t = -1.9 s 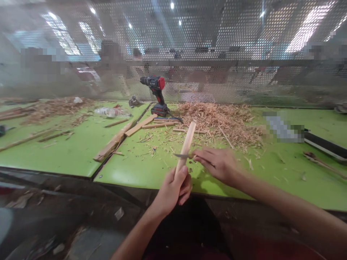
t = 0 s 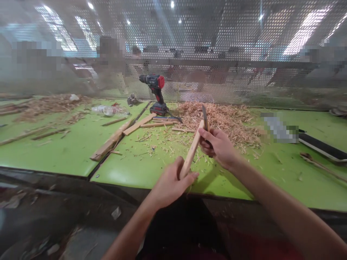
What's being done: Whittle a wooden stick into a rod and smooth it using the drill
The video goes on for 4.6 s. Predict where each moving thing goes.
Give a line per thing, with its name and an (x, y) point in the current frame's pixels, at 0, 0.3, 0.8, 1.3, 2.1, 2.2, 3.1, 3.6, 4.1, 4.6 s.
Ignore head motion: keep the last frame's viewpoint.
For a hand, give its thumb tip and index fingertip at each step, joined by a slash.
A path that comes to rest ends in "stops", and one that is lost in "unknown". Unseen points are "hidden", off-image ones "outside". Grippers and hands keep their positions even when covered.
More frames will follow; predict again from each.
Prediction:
flat pale wooden stick: (192, 151) (188, 148) (183, 146) (188, 155) (189, 158) (188, 157) (194, 165) (194, 158) (192, 157) (192, 163)
small carving knife: (206, 124) (198, 134) (190, 152) (204, 137) (228, 123) (221, 130) (207, 152) (198, 165) (195, 166) (210, 138)
left hand: (198, 170)/(185, 173) (196, 168)/(183, 180) (197, 167)/(184, 175) (197, 180)/(184, 187) (195, 186)/(184, 195) (194, 181)/(183, 191) (200, 193)/(186, 204) (205, 181)/(190, 191) (203, 180)/(188, 187) (201, 186)/(188, 193)
right hand: (195, 128)/(200, 138) (192, 132)/(195, 141) (194, 155)/(192, 152) (207, 142)/(199, 140) (225, 124)/(218, 127) (223, 129)/(214, 133) unknown

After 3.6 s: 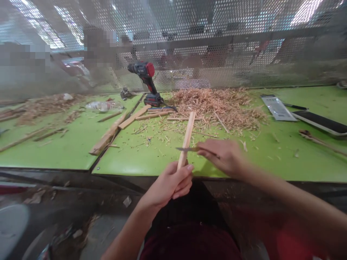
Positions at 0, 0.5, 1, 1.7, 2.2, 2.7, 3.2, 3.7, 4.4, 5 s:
flat pale wooden stick: (187, 143) (186, 142) (186, 148) (184, 142) (182, 142) (188, 155) (183, 144) (184, 143) (174, 146) (178, 128)
small carving knife: (192, 149) (190, 151) (205, 122) (189, 151) (188, 148) (223, 105) (189, 153) (190, 150) (220, 111) (217, 118)
left hand: (197, 163)/(185, 173) (197, 163)/(182, 170) (195, 169)/(183, 176) (193, 159)/(185, 171) (189, 163)/(179, 170) (191, 182)/(178, 188) (193, 164)/(181, 174) (194, 160)/(185, 165) (185, 159)/(174, 169) (189, 142)/(178, 150)
right hand: (199, 149)/(194, 150) (196, 151)/(192, 148) (207, 124)/(203, 125) (194, 153)/(192, 150) (192, 148)/(193, 143) (218, 106)/(214, 111) (195, 155)/(192, 154) (193, 154)/(193, 148) (218, 115)/(220, 127) (217, 122)/(220, 130)

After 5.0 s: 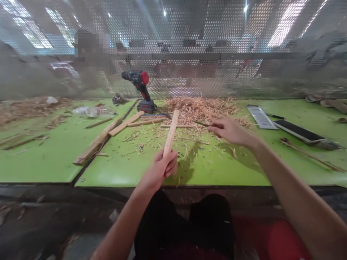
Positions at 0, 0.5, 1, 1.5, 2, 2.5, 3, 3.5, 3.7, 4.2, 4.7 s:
flat pale wooden stick: (171, 135) (171, 131) (173, 136) (172, 132) (170, 129) (173, 132) (176, 131) (171, 111) (180, 109) (185, 101) (166, 123)
small carving knife: (208, 126) (181, 138) (186, 113) (178, 142) (178, 146) (178, 134) (200, 110) (206, 109) (207, 110) (195, 122) (195, 126)
left hand: (182, 150)/(171, 157) (187, 145)/(177, 156) (186, 147)/(176, 160) (180, 142)/(171, 157) (185, 146)/(174, 156) (191, 154)/(177, 159) (187, 150)/(177, 155) (174, 110)/(171, 129) (186, 113)/(178, 126) (183, 118)/(180, 119) (182, 122)/(178, 120)
right hand: (208, 129)/(211, 137) (184, 128)/(187, 135) (191, 107)/(192, 113) (183, 134)/(187, 142) (180, 130)/(185, 139) (185, 119)/(189, 127) (199, 111)/(201, 122) (201, 110)/(206, 117) (199, 110)/(198, 116) (188, 122)/(179, 114) (190, 123)/(183, 120)

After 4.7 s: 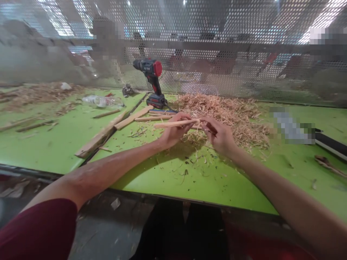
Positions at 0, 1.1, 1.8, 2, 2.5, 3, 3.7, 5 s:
flat pale wooden stick: (176, 123) (192, 139) (199, 142) stops
small carving knife: (210, 130) (219, 126) (221, 128) (222, 127) stops
left hand: (196, 125)/(191, 122) (196, 133)/(198, 131) (196, 137)/(194, 137) (196, 138)/(196, 137) (198, 137)/(196, 137) (199, 146)/(192, 148) (197, 139)/(192, 145) (195, 141)/(190, 146)
right hand: (204, 127)/(196, 122) (211, 123)/(204, 119) (214, 125)/(205, 120) (215, 124)/(206, 119) stops

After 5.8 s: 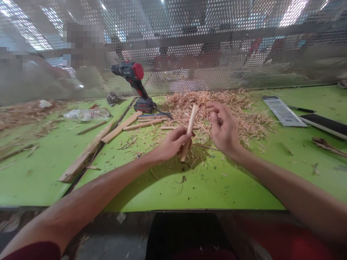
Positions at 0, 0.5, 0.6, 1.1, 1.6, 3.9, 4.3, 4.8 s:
flat pale wooden stick: (189, 133) (190, 135) (191, 135) (192, 134) (193, 138) (167, 129) stops
small carving knife: (218, 117) (194, 129) (195, 130) (194, 128) (217, 111) (204, 132) stops
red and black cordless drill: (136, 84) (136, 84) (136, 84) (136, 84) (136, 84) (142, 89) stops
left hand: (192, 135)/(193, 138) (194, 133)/(193, 139) (196, 134)/(194, 139) (196, 135)/(194, 140) (194, 137)/(199, 144) (152, 81)/(135, 77) (149, 80)/(141, 81) unknown
right hand: (210, 115)/(203, 110) (195, 125)/(198, 133) (196, 125)/(199, 134) (201, 119)/(201, 129) (214, 111)/(216, 120) (215, 113)/(210, 110) (226, 113)/(222, 115) (228, 113)/(225, 116)

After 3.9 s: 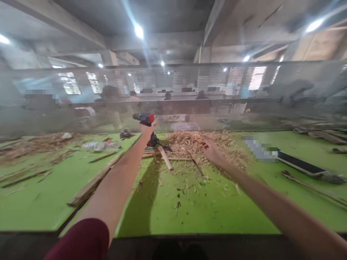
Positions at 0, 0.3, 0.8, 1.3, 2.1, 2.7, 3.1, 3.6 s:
right hand: (202, 148)/(199, 145) (210, 148)/(208, 149) (211, 148)/(209, 150) (209, 148)/(208, 151) (209, 150)/(206, 152) (201, 135)/(196, 131) (177, 122)/(171, 113) (178, 122)/(171, 115)

